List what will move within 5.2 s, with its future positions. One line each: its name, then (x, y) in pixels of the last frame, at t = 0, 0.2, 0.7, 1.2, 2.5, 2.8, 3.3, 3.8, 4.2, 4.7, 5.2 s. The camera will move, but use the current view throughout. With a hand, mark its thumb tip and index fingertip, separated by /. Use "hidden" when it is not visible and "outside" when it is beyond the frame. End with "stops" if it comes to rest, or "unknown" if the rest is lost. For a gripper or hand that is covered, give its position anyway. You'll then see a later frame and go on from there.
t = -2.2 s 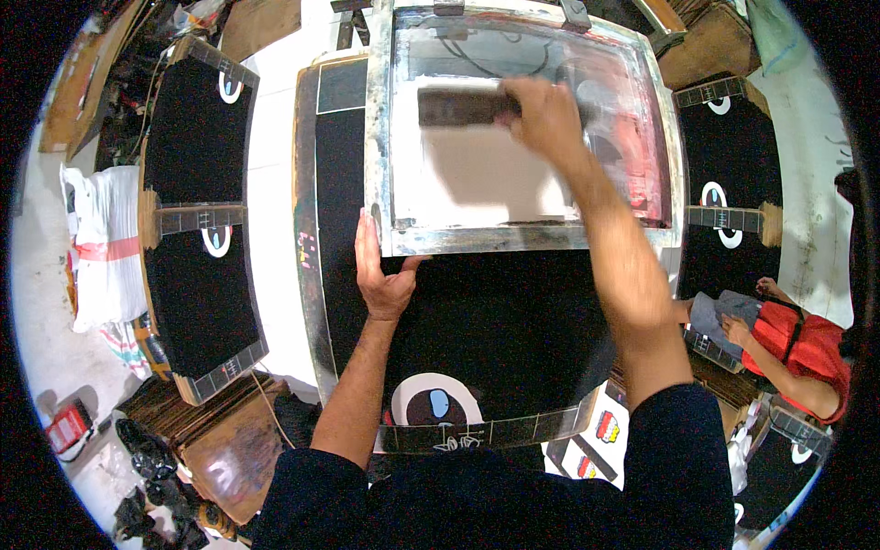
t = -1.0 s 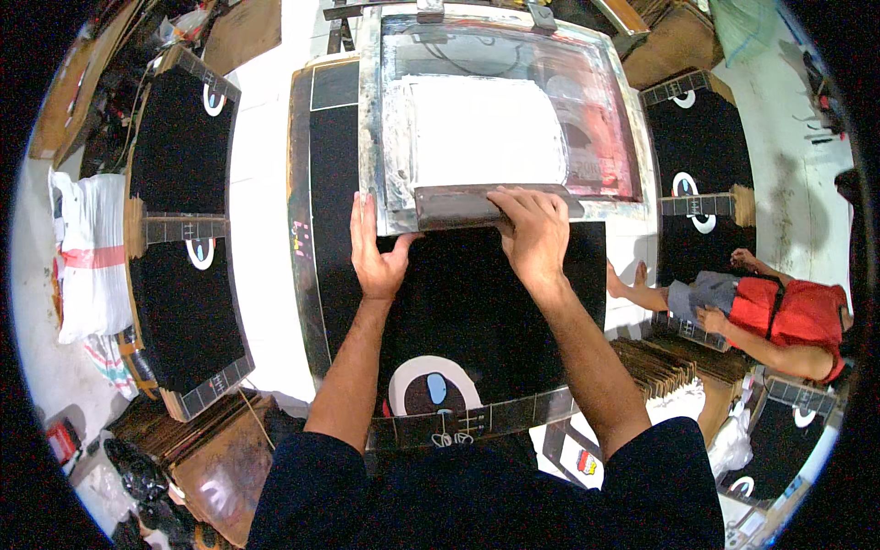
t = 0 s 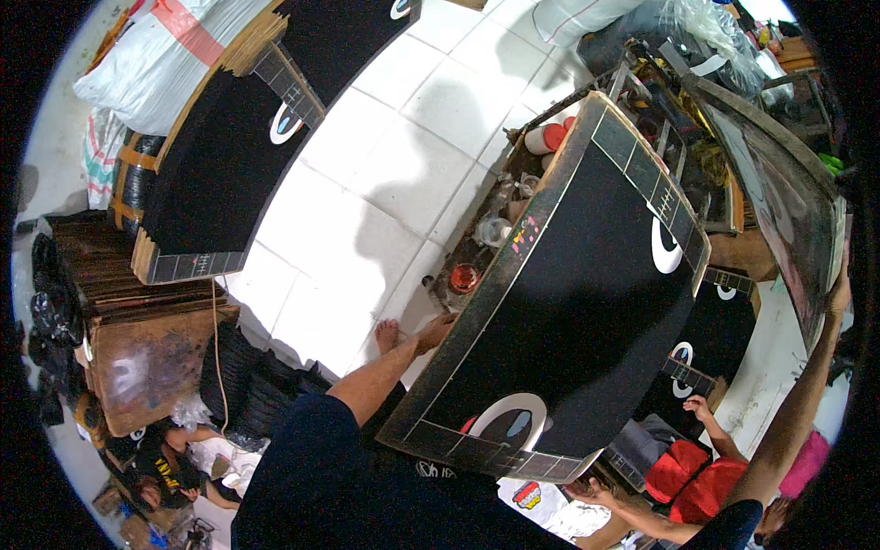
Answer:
dark wooden squeegee: hidden hidden (820, 208) (749, 268) (652, 315) stops
hinged screen printing frame: (777, 199) (772, 195) (746, 172) (742, 252) (662, 246) (663, 243) (669, 249) (673, 249) (674, 239) stops
dark metal support rod: hidden hidden hidden hidden (573, 356) (631, 372) (621, 348) hidden hidden hidden hidden
left hand: (464, 317)/(468, 316) (424, 292)/(413, 284) (390, 259)/(381, 252) (692, 228)/(670, 201) (509, 231)/(515, 244) (516, 230)/(516, 238) (520, 233)/(526, 239) (527, 233)/(544, 250) (483, 387)/(490, 369) unknown
right hand: (845, 251)/(847, 234) (838, 240)/(843, 231) (822, 222)/(831, 223) (752, 264)/(764, 270) (589, 351)/(575, 344) (684, 381)/(673, 365) (618, 347)/(622, 337) (629, 322)/(638, 326) (561, 371)/(585, 372) (447, 233)/(472, 211) (465, 159)/(474, 145)

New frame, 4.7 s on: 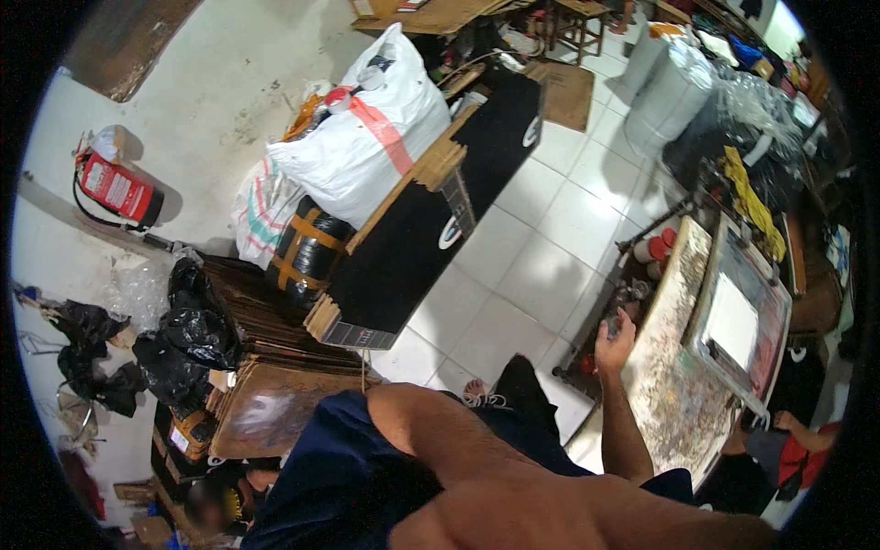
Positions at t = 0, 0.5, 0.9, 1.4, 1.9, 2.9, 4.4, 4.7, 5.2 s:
stack of boards with black shirts: (492, 142) (492, 142) (492, 142) (492, 142) (507, 152) (547, 155) (579, 147) (581, 149) (576, 196)
right hand: (604, 324)/(620, 309) (606, 273)/(609, 262) (587, 185)/(591, 185) (565, 108)/(546, 86) (559, 92)/(550, 94) (586, 83)/(586, 89) (491, 81)/(489, 80) (481, 105)/(480, 104) (491, 224)/(481, 228)

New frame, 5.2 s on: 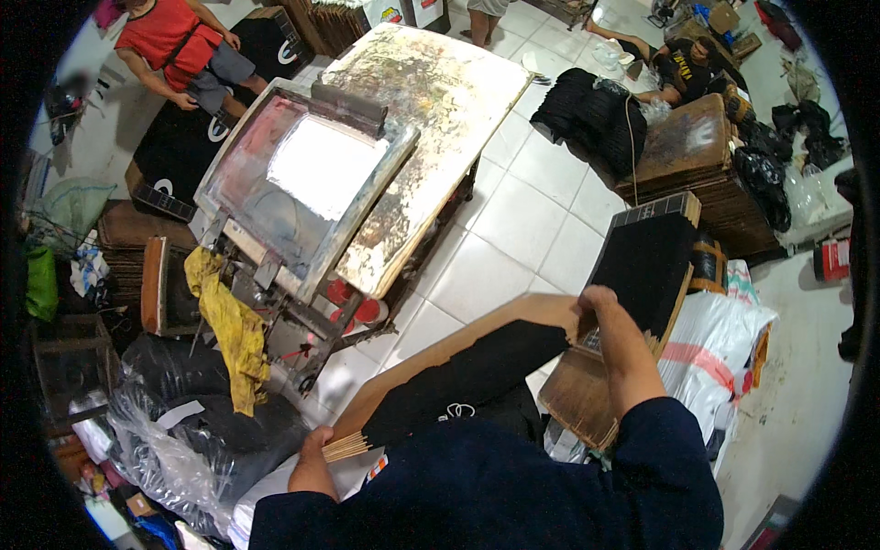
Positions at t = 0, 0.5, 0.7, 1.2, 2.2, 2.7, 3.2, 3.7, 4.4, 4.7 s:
stack of boards with black shirts: (461, 374) (505, 253) (513, 230) (483, 214) (469, 186) (524, 146) stops
stack of boards with black shirts: (643, 268) (643, 268) (643, 268) (643, 268) (643, 268) (644, 276) (602, 249) (581, 239) (588, 229) (590, 191)
left hand: (332, 433)/(328, 436) (414, 369)/(418, 383) (428, 340)/(434, 352) (400, 302)/(414, 296) (441, 249)/(430, 249) (602, 192)/(579, 191) (659, 150)/(636, 167) (618, 171)/(610, 164) (575, 120)/(570, 120) (533, 97)/(526, 97)
right hand: (582, 313)/(587, 310) (560, 155)/(560, 155) (562, 135)/(558, 133) (556, 105)/(556, 122) (621, 390)/(614, 386) (603, 378)/(592, 384) (557, 369)/(544, 360) (546, 354)/(531, 347) (572, 376)/(560, 385) (614, 334)/(609, 346)

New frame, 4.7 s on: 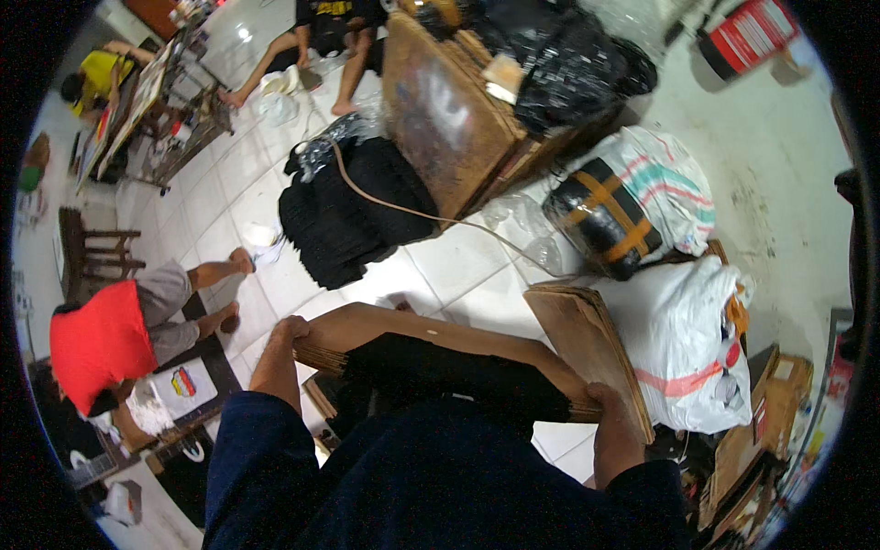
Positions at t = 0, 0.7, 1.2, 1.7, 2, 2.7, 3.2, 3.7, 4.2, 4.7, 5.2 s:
stack of boards with black shirts: (447, 364) (447, 296) (497, 300) (510, 324) (491, 352) (455, 385) (387, 345) (400, 380) stops
left hand: (307, 329)/(304, 331) (316, 362)/(317, 365) (382, 403)/(379, 404) (463, 452)/(465, 456) (516, 470)/(521, 469) (503, 498)/(504, 486) (473, 394)/(468, 374) (376, 366)/(384, 361) (248, 419)/(253, 418) (359, 509)/(361, 504) (378, 506)/(393, 508)
right hand: (586, 386)/(591, 392) (585, 216)/(591, 215) (599, 190)/(605, 192) (531, 173)/(537, 170) (441, 239)/(445, 231) (343, 331)/(352, 323) (338, 338)/(349, 336) (268, 227)/(277, 232) (207, 304)/(212, 296) (222, 444)/(216, 449) (283, 509)/(278, 515)

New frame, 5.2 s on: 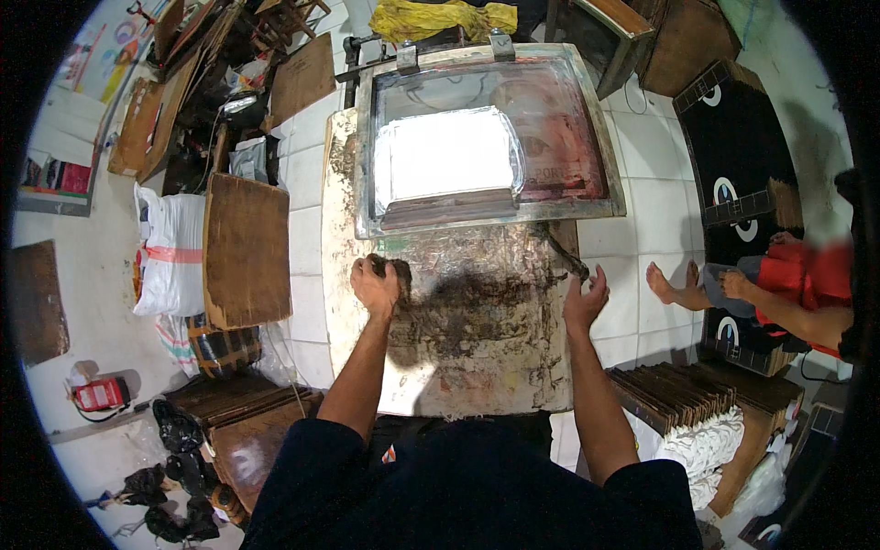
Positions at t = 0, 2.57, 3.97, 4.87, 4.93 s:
dark wooden squeegee: (450, 208) hidden outside hidden hidden
hinged screen printing frame: (481, 140) outside outside (504, 9) (511, 7)
board with black printed shirt: hidden (303, 268) (405, 262) (443, 284) (445, 284)
left hand: (381, 264)/(363, 257) (286, 344)/(283, 343) (295, 366)/(305, 374) (330, 374)/(335, 385) (340, 376)/(338, 380)
right hand: (576, 278)/(600, 267) outside outside outside outside

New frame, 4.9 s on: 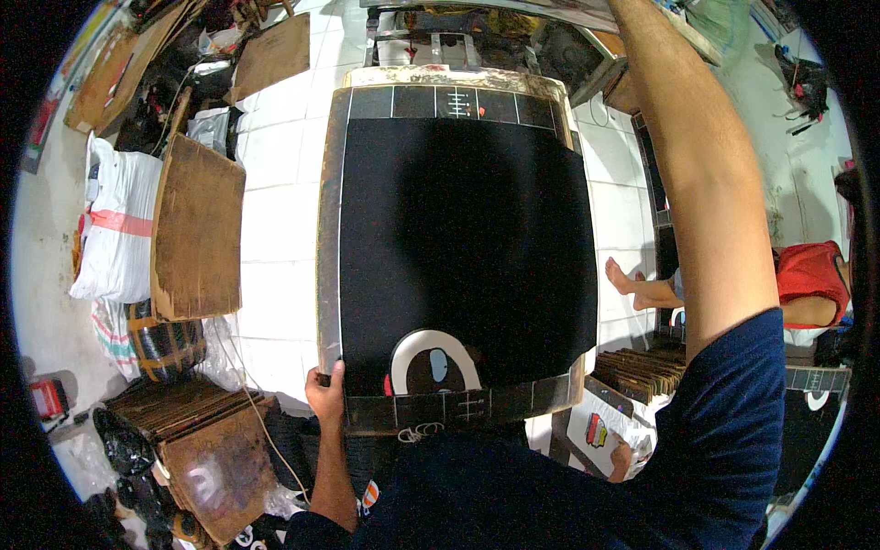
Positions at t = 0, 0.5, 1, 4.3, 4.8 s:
board with black printed shirt: (458, 254) (459, 249) (458, 248) (454, 230) (454, 230)
left hand: (338, 363)/(332, 370) (351, 360)/(326, 363) (350, 352)/(322, 356) (577, 325)/(587, 298) (496, 109)/(474, 87)

